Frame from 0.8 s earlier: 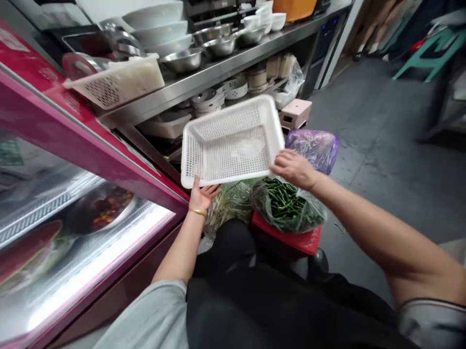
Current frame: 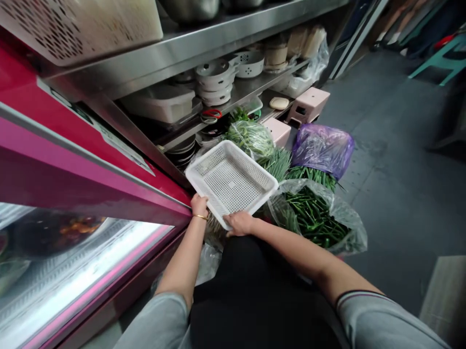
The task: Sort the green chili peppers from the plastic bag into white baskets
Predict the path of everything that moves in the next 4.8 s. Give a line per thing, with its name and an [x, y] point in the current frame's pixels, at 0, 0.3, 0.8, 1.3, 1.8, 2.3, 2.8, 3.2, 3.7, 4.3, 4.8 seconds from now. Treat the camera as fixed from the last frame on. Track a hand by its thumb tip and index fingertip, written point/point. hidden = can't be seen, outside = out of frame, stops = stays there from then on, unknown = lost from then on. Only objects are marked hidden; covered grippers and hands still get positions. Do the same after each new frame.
white perforated plastic basket: [231, 182] [225, 184] [216, 183] [217, 189] [221, 197] stops
clear plastic bag of green chili peppers: [315, 217] [315, 217] [315, 217] [309, 223] [307, 218] [334, 244] [322, 241] [333, 248] stops
handful of green chili peppers: hidden hidden hidden hidden hidden hidden hidden hidden [341, 277] [331, 322] outside
left hand: [209, 194]/[206, 189] [202, 195]/[193, 183] [234, 217]/[236, 211] [238, 215]/[238, 204] [280, 214]/[272, 201] [311, 235]/[308, 234] [295, 268]/[306, 244] [342, 270]/[340, 278] [346, 288]/[337, 266] [330, 323]/[325, 322] outside
right hand: [224, 233]/[223, 220] [249, 215]/[245, 203] [247, 203]/[242, 205] [292, 207]/[291, 189] [389, 257]/[373, 257] [443, 269]/[434, 258] [357, 284]/[354, 279] [348, 259]/[343, 250] [358, 302]/[346, 281] [335, 328]/[334, 336] outside

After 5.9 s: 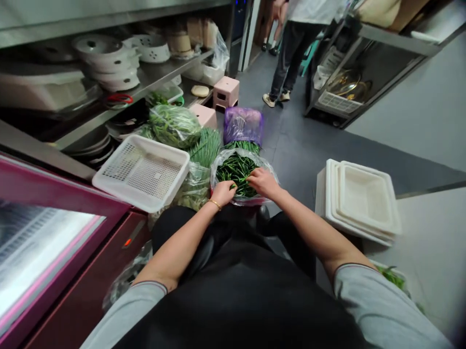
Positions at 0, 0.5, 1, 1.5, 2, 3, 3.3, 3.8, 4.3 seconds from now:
handful of green chili peppers: [233, 188] [245, 160] [236, 171] [235, 156] [240, 163] [239, 165] [214, 163] [239, 173] [226, 162]
left hand: [237, 187]/[239, 188] [247, 163]/[249, 162] [240, 172]/[240, 172] [240, 158]/[237, 161] [248, 166]/[244, 165] [247, 168]/[242, 171] [218, 152]/[217, 155] [242, 176]/[243, 174] [231, 163]/[229, 165]
right hand: [251, 181]/[249, 178] [254, 164]/[251, 165] [246, 177]/[246, 178] [252, 163]/[251, 162] [248, 160]/[247, 161] [247, 165]/[247, 165] [249, 174]/[250, 170] [247, 171]/[250, 176] [242, 162]/[244, 161]

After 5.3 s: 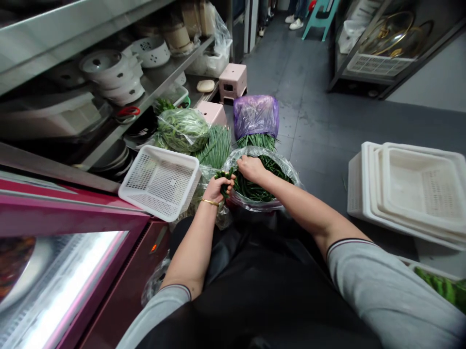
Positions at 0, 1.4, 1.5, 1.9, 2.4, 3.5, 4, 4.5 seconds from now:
handful of green chili peppers: [224, 181] [243, 169] [243, 170] [226, 170] [243, 170] [236, 168] [244, 172] hidden
left hand: [232, 181]/[234, 178] [256, 172]/[251, 170] [254, 176]/[249, 171] [238, 174]/[236, 168] [250, 174]/[247, 169] [246, 174]/[240, 170] [261, 175]/[254, 172] unknown
right hand: [241, 167]/[242, 164] [255, 162]/[255, 163] [254, 167]/[254, 169] [250, 172]/[249, 165] [250, 167]/[255, 173] [252, 171]/[260, 169] [253, 167]/[253, 173] [274, 176]/[273, 176]

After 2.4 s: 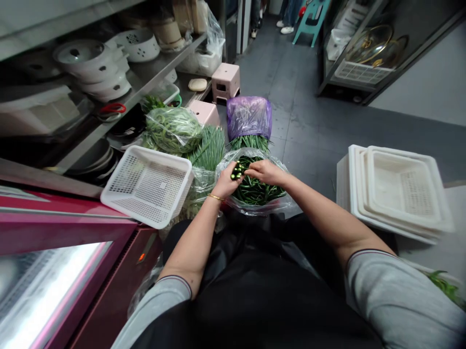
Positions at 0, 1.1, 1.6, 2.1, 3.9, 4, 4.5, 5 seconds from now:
handful of green chili peppers: [237, 172] [229, 170] [237, 174] hidden [152, 194] stops
handful of green chili peppers: hidden hidden hidden hidden [268, 175] [274, 173] [239, 165] [260, 171]
left hand: [245, 177]/[242, 172] [241, 177]/[235, 172] [256, 178]/[249, 174] unknown
right hand: [245, 170]/[250, 176] [246, 174]/[254, 171] [248, 170]/[248, 176] [269, 178]/[268, 179] [272, 171]/[275, 173] [274, 170]/[275, 174] [265, 175]/[266, 174] [265, 163]/[264, 165]

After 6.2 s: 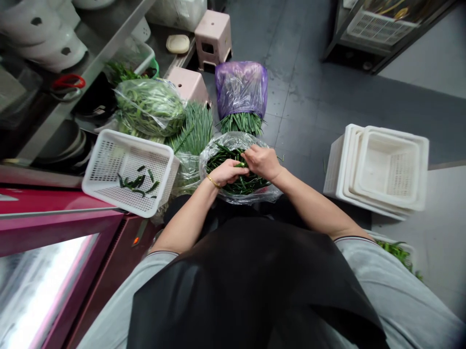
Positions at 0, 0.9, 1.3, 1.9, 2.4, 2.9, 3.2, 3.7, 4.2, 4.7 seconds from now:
handful of green chili peppers: [240, 165] [227, 158] [214, 166] [183, 202] [192, 183] [208, 160] [225, 153] [223, 158] [214, 156] [230, 159]
left hand: [252, 171]/[245, 174] [240, 158]/[234, 166] [224, 155]/[224, 161] [191, 190]/[192, 190] [207, 186]/[204, 184] [220, 165]/[219, 162] [234, 158]/[232, 157] [231, 164]/[229, 163] [226, 162]/[217, 161] [236, 164]/[235, 161]
right hand: [243, 153]/[247, 158] [254, 168]/[254, 161] [236, 182]/[239, 182] [239, 178]/[239, 176] [277, 236]/[274, 231] [233, 164]/[232, 164] [239, 162]/[236, 161] [229, 160]/[232, 162] [241, 163]/[242, 164] [244, 160]/[246, 162]

